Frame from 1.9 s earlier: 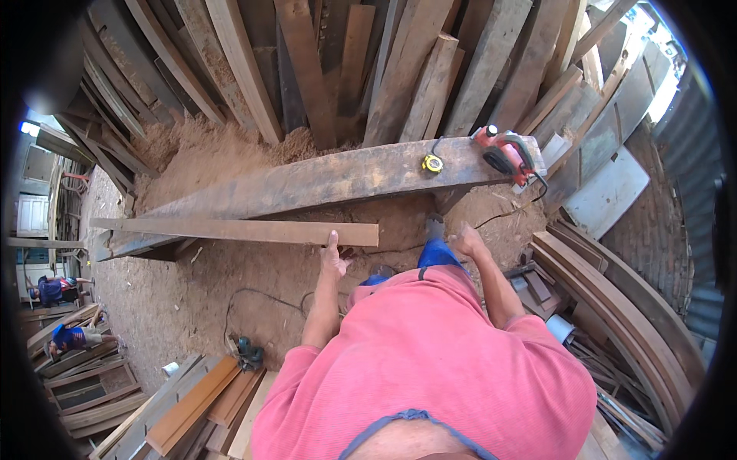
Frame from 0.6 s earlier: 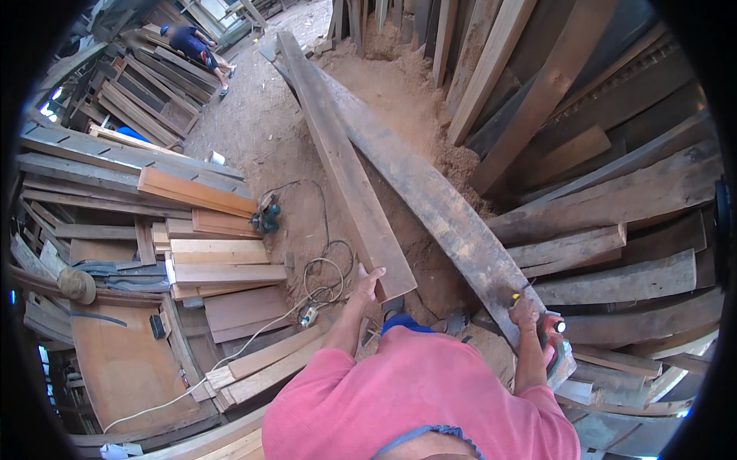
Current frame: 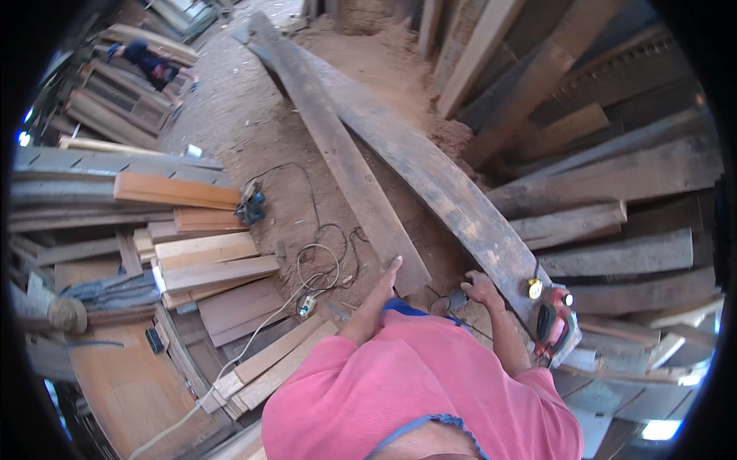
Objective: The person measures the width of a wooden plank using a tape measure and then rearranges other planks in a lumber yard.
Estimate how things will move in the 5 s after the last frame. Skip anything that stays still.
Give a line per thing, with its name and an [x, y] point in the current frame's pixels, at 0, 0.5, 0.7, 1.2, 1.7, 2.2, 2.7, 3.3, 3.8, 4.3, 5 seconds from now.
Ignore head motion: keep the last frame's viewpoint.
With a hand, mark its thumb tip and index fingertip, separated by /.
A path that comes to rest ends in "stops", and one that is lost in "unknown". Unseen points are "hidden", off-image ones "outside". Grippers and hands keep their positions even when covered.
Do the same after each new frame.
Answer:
long wooden plank: [343, 161] [341, 167] [339, 167] [344, 174] [351, 181] [351, 179] [342, 175] [343, 175] [379, 224] [395, 208] [402, 223]
left hand: [401, 258]/[391, 260] [397, 261]/[403, 267] [397, 259]/[403, 265] [394, 259]/[399, 261] [381, 252]/[377, 254] [385, 254]/[378, 259] [390, 260]/[380, 269] [396, 270]/[386, 270] [443, 326]/[420, 324] [482, 339]/[446, 335] [471, 345]/[451, 333]
right hand: [463, 285]/[468, 274] [475, 348]/[475, 349] [437, 385]/[431, 388] [539, 353]/[558, 359] [548, 331]/[557, 332] [553, 325]/[560, 327] [565, 318]/[566, 313] [563, 323]/[569, 311] [550, 315]/[562, 309] [551, 316]/[559, 307] [489, 327]/[495, 312]

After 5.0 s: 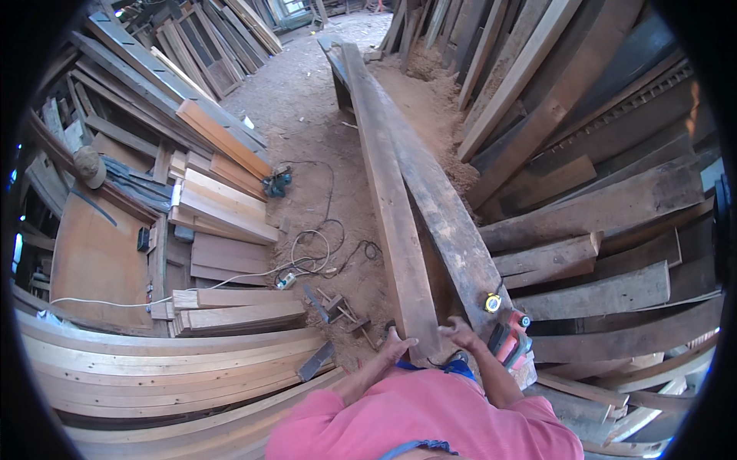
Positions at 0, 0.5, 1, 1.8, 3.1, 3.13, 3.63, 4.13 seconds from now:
long wooden plank: [393, 207] [410, 201] [417, 174] [410, 160] [402, 168] [402, 169] [396, 207] [391, 200]
left hand: [417, 339]/[403, 327] [428, 310]/[451, 308] [373, 234]/[441, 201] [361, 233]/[440, 192] [431, 257]/[456, 256] [434, 265]/[451, 264] [420, 308]/[409, 316] [414, 308]/[407, 316]
right hand: [440, 329]/[450, 320] [464, 327]/[462, 315] [419, 337]/[492, 222] [426, 317]/[495, 196] [465, 272]/[470, 249] [462, 279]/[465, 263] [435, 322]/[444, 319] [479, 310]/[490, 295]

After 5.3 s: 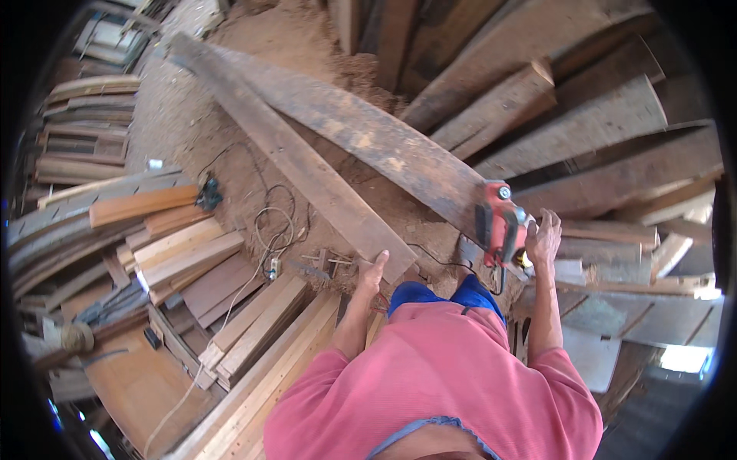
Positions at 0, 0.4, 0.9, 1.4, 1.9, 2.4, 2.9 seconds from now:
long wooden plank: [297, 159] [301, 142] [315, 122] [329, 134] [314, 120] [303, 126] [280, 132]
left hand: [386, 252]/[378, 246] [409, 260]/[381, 249] [440, 233]/[390, 232] [424, 252]/[392, 237] [421, 251]/[389, 235] [409, 260]/[386, 245] [399, 249]/[387, 244]
right hand: [530, 225]/[540, 210] [378, 256]/[397, 227] [413, 231]/[424, 211] [416, 231]/[420, 218] [414, 231]/[420, 217] [397, 243]/[422, 220] [392, 243]/[400, 250]

